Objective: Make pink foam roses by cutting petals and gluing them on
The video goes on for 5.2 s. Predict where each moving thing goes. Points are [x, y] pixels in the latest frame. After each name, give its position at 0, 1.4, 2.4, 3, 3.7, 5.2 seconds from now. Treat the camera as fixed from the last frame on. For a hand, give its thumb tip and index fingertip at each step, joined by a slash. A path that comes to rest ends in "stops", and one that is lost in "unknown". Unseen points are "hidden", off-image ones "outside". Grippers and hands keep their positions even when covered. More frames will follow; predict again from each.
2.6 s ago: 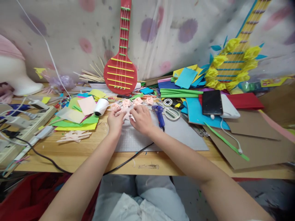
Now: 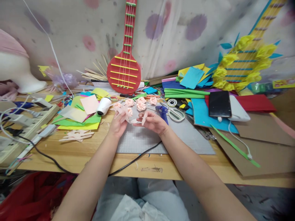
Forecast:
pink foam rose: [128, 112] [132, 117] [131, 116] [133, 116] [132, 116] [124, 113]
pink foam petal: [144, 118] [135, 116] [137, 119] [139, 121] [138, 121] [128, 115]
left hand: [127, 111]/[125, 107] [131, 112]/[132, 111] [137, 116]/[133, 111] [138, 117]/[134, 113] [137, 117]/[135, 113] [127, 114]/[126, 111]
right hand: [145, 118]/[145, 117] [136, 113]/[137, 114] [136, 114]/[137, 113] [136, 115]/[141, 107] [136, 114]/[139, 108] [142, 113]/[145, 113]

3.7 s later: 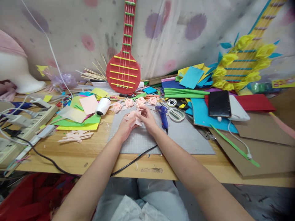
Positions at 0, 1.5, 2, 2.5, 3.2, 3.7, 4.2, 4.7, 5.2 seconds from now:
pink foam rose: [132, 116] [124, 114] [122, 113] [119, 112] [125, 119] [125, 116] [125, 112] [126, 107] [126, 107]
pink foam rose: [141, 103] [141, 103] [141, 103] [141, 103] [141, 103] [141, 103] [141, 103] [143, 102] [133, 99]
pink foam petal: [138, 121] [129, 116] [127, 115] hidden hidden hidden hidden hidden hidden
left hand: [137, 118]/[135, 113] [127, 114]/[126, 112] [125, 113]/[124, 109] [122, 116]/[117, 108] [127, 120]/[123, 109] [127, 120]/[125, 109] [133, 109]/[135, 105] [145, 108]/[143, 102] [137, 102]/[132, 94]
right hand: [136, 115]/[139, 108] [143, 114]/[145, 113] [144, 114]/[145, 113] [145, 115]/[145, 113] [146, 116]/[145, 113] [146, 114]/[146, 113] [146, 114]/[146, 112] [147, 118]/[144, 115] [135, 126]/[133, 122]

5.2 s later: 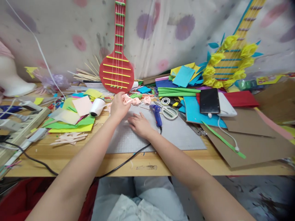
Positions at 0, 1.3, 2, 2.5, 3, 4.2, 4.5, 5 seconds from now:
blue hot glue gun: [157, 113] [157, 113] [157, 113] [157, 113] [157, 113] [156, 110] [158, 107] [143, 116]
pink foam rose: [126, 99] [125, 113] [129, 113] stops
pink foam petal: hidden [131, 122] [136, 117] [133, 120] [132, 120] [121, 115] [120, 115] [124, 114]
left hand: [130, 102]/[126, 94] [126, 118]/[126, 107] [133, 118]/[132, 111] [133, 119]/[128, 113] [134, 120]/[128, 112] [124, 114]/[121, 112] stops
right hand: [130, 126]/[128, 122] [134, 123]/[131, 121] [136, 117]/[137, 113] [134, 119]/[137, 113] [135, 120]/[137, 114] [152, 112]/[158, 110] [152, 110]/[153, 111] [139, 121]/[141, 120]

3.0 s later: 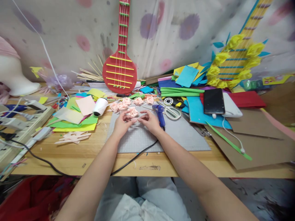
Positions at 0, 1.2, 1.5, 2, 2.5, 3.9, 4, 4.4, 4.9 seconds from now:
blue hot glue gun: [160, 113] [159, 110] [161, 107] [146, 116] [145, 116] [144, 116] [145, 116] [144, 116] [147, 115]
pink foam petal: [135, 120] [123, 115] [123, 115] [126, 114] stops
left hand: [136, 120]/[131, 112] [127, 114]/[123, 112] stops
right hand: [138, 120]/[140, 114] [155, 112]/[161, 110] [155, 110]/[156, 111] [142, 121]/[144, 120] [142, 121]/[144, 119] [141, 121]/[143, 118] [141, 121]/[143, 118] [140, 121]/[142, 118] [143, 119]/[145, 116]

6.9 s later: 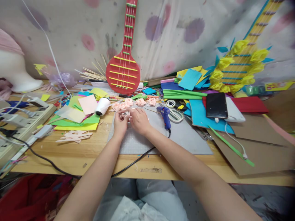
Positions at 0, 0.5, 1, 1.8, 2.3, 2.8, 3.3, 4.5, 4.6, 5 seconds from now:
pink foam rose: [130, 113] [129, 114] [133, 114] [133, 113] [134, 113] [136, 114] [135, 118] stops
pink foam petal: [126, 115] [127, 115] hidden hidden [142, 111] [143, 114] [142, 117] [139, 113] stops
left hand: [130, 115]/[125, 112] [129, 115]/[124, 113] [130, 114]/[129, 112] [135, 117]/[134, 118] [134, 117]/[132, 112] [138, 118]/[133, 107] [137, 123]/[133, 109] stops
right hand: [132, 118]/[125, 110] [132, 117]/[126, 110] [135, 117]/[139, 108] [134, 115]/[137, 119] [142, 109]/[143, 113] [141, 109]/[143, 112] [140, 110]/[143, 114] [138, 114]/[142, 111] [137, 115]/[142, 111] [137, 116]/[142, 111]

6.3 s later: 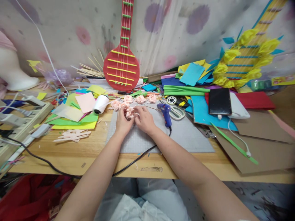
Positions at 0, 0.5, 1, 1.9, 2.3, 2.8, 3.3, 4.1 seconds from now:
blue hot glue gun: [166, 112] [166, 112] [166, 112] [170, 106] [166, 109] [152, 117] [152, 116] [154, 115]
pink foam rose: [130, 113] [130, 113] [135, 110] [135, 107] stops
pink foam petal: hidden hidden hidden [136, 120] [134, 117] stops
left hand: [135, 116]/[127, 106] [134, 115]/[126, 105] [137, 113]/[133, 104] [138, 119]/[134, 117] [135, 116]/[132, 116] [132, 114]/[130, 113] stops
right hand: [137, 116]/[133, 109] [141, 114]/[136, 106] [164, 104]/[163, 100] [163, 109]/[163, 110] [159, 113]/[159, 113] [148, 121]/[149, 121] [148, 121]/[148, 120] [149, 119]/[149, 116]

